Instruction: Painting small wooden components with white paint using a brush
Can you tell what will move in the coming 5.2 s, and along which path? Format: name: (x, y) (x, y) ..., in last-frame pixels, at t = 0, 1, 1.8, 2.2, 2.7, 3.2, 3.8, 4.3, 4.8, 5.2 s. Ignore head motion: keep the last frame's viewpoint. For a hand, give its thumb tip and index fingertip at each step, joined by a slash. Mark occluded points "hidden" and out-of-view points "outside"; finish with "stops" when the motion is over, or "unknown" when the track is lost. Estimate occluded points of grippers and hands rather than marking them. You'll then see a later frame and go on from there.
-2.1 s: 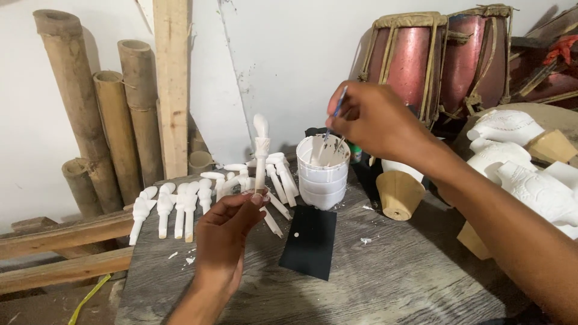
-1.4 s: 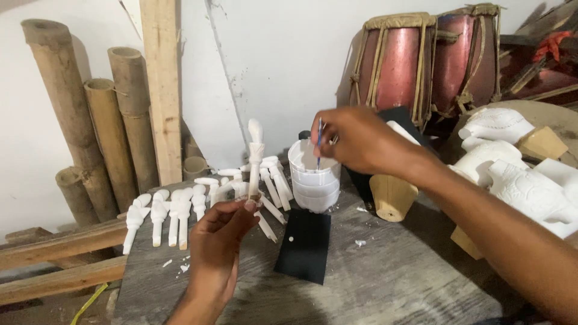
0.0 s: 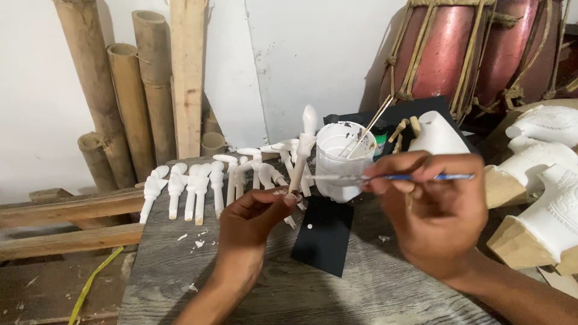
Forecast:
thin blue paintbrush: (397, 178) (351, 228) (357, 214) (353, 220) (347, 225) (349, 226) (362, 220) (358, 227) (360, 224) (381, 218)
left hand: (292, 202)/(284, 201) (293, 204)/(288, 205) (295, 206)/(289, 207) (295, 207)/(289, 208) (294, 207)/(290, 208) (295, 207)/(291, 208) (295, 207)/(292, 209) (295, 207)/(292, 210) (299, 211)/(293, 211) (302, 213)/(296, 211)
right hand: (384, 183)/(422, 175) (348, 243)/(379, 252) (356, 230)/(393, 241) (354, 236)/(388, 248) (348, 242)/(386, 253) (351, 242)/(389, 251) (361, 231)/(402, 242) (356, 237)/(398, 245) (362, 231)/(401, 241) (372, 228)/(414, 233)

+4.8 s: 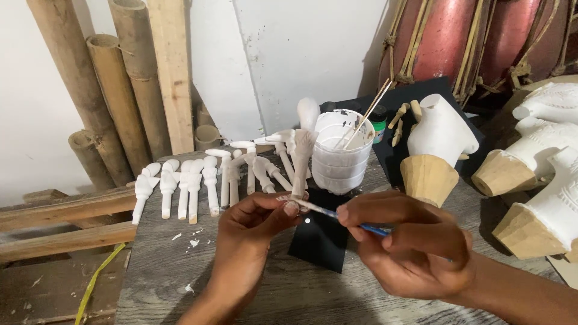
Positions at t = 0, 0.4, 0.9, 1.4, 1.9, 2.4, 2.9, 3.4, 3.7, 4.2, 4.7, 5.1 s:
thin blue paintbrush: (357, 224) (380, 217) (359, 236) (362, 230) (357, 239) (358, 236) (354, 224) (354, 227) (357, 219) (336, 244) (346, 237) (336, 246)
white-painted wooden puppet arm: (303, 148) (305, 149) (306, 151) (305, 150) (323, 162) (330, 163) (327, 163) (325, 164) (326, 167) stops
left hand: (293, 207)/(288, 207) (296, 210)/(290, 208) (297, 212)/(289, 208) (296, 213)/(286, 211) (298, 212)/(292, 213) (292, 211)/(289, 217) (293, 208)/(290, 221) (294, 206)/(286, 199) (293, 207)/(287, 202) stops
right hand: (359, 230)/(402, 243) (370, 227)/(416, 234) (363, 244)/(391, 260) (362, 245)/(393, 263) (364, 253)/(396, 260) (363, 247)/(391, 256) (354, 237)/(390, 241) (357, 241)/(386, 252) (353, 233)/(389, 243) (349, 266)/(361, 263) (350, 263)/(363, 258) (348, 264)/(360, 269)

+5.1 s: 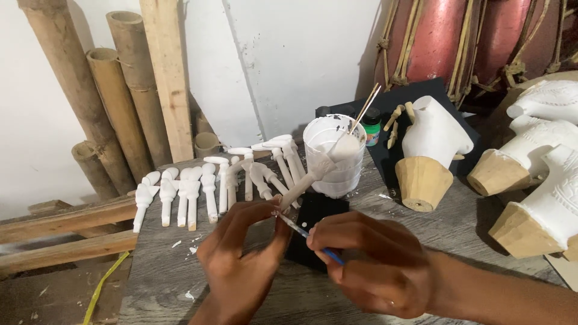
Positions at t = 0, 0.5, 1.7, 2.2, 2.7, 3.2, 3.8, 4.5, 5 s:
thin blue paintbrush: (323, 247) (328, 240) (329, 241) (348, 226) (356, 226) (367, 204) (362, 209) (356, 194) (355, 194)
white-painted wooden puppet arm: (317, 172) (317, 172) (309, 166) stops
left hand: (288, 213)/(278, 208) (282, 211)/(275, 206) (280, 214)/(276, 214) stops
right hand: (336, 265)/(347, 270) (337, 264)/(347, 265) (341, 257)/(343, 257) (352, 237)/(367, 255) (354, 237)/(381, 256) (363, 218)/(393, 233) (361, 222)/(373, 227) (356, 202)/(382, 209) (356, 200)/(376, 210)

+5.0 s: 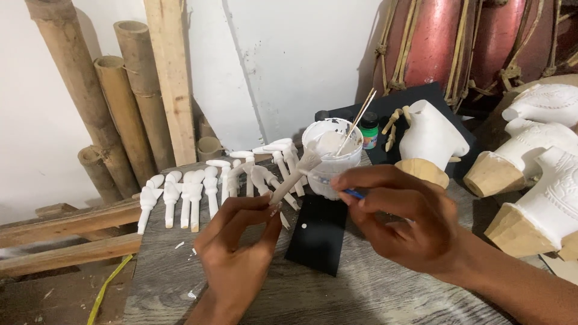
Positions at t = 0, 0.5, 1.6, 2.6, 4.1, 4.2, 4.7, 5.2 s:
thin blue paintbrush: (349, 191) (364, 197) (361, 204) (338, 231) (380, 173) (369, 167) (363, 132) (346, 137)
white-painted wooden puppet arm: (304, 166) (297, 157) (302, 156) (301, 156) (208, 203) stops
left hand: (277, 209)/(273, 213) (278, 209)/(268, 207) (273, 206)/(267, 203) (276, 204)/(271, 201) (210, 246)/(212, 242) (219, 245)/(217, 238) (294, 211)/(294, 209) (280, 207)/(281, 208)
right hand: (351, 197)/(369, 206) (368, 213)/(394, 222) (358, 216)/(383, 228) (341, 239)/(353, 252) (389, 187)/(415, 200) (385, 185)/(400, 194) (369, 138)/(378, 117) (366, 138)/(359, 134)

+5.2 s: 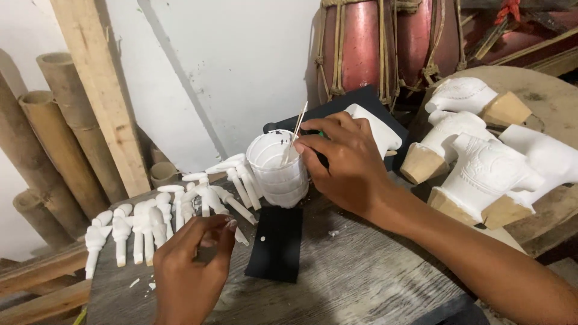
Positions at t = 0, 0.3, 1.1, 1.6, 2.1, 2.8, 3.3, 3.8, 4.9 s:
unpainted wooden puppet arm: (340, 120) (340, 120) (340, 120) (340, 120) (337, 112) (324, 90) (321, 61) (170, 247) (201, 220)
left hand: (230, 225)/(231, 225) (223, 228)/(224, 225) (220, 233)/(222, 229) (214, 236)/(218, 231) (215, 236)/(220, 230) (218, 234)/(220, 231) (219, 237)/(222, 234) (218, 238)/(230, 221) (224, 230)/(216, 225)
right hand: (302, 146)/(297, 143) (334, 113)/(327, 104) (334, 130)/(331, 132) (345, 105)/(352, 106) (344, 109)/(337, 117) (338, 70)/(334, 70) (338, 35)/(332, 23) (257, 245)/(261, 241) (304, 197)/(309, 192)

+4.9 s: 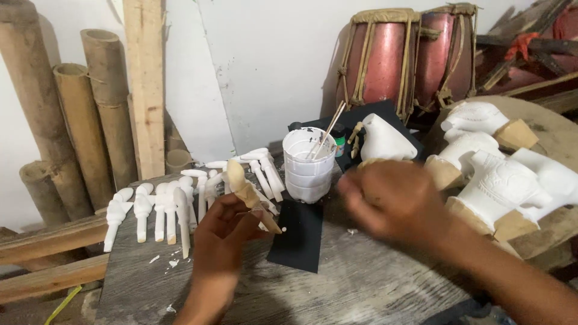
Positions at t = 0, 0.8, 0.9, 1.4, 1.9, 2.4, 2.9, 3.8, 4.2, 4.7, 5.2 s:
thin blue paintbrush: (318, 146) (318, 146) (318, 146) (318, 146) (318, 146) (318, 146) (318, 146) (330, 140) (329, 139) (338, 140) (322, 148)
unpainted wooden puppet arm: (250, 196) (254, 198) (254, 198) (252, 198) (252, 199) (252, 197) (258, 196) stops
white puppet torso with wooden base: (387, 150) (386, 156) (393, 148) (446, 167) (450, 176) (453, 176) (456, 162) stops
left hand: (259, 213)/(250, 208) (259, 213)/(252, 204) (259, 215)/(251, 205) (258, 215)/(251, 205) (257, 216)/(251, 203) (258, 215)/(251, 202) (267, 216)/(255, 203) stops
right hand: (347, 186)/(350, 182) (370, 128)/(364, 116) (377, 119)/(367, 104) (419, 134)/(448, 129) (429, 142)/(444, 129) (407, 149)/(455, 140) (379, 124)/(407, 106) (335, 132)/(332, 133) (329, 134)/(323, 128) (340, 127)/(331, 130) (327, 143)/(327, 145)

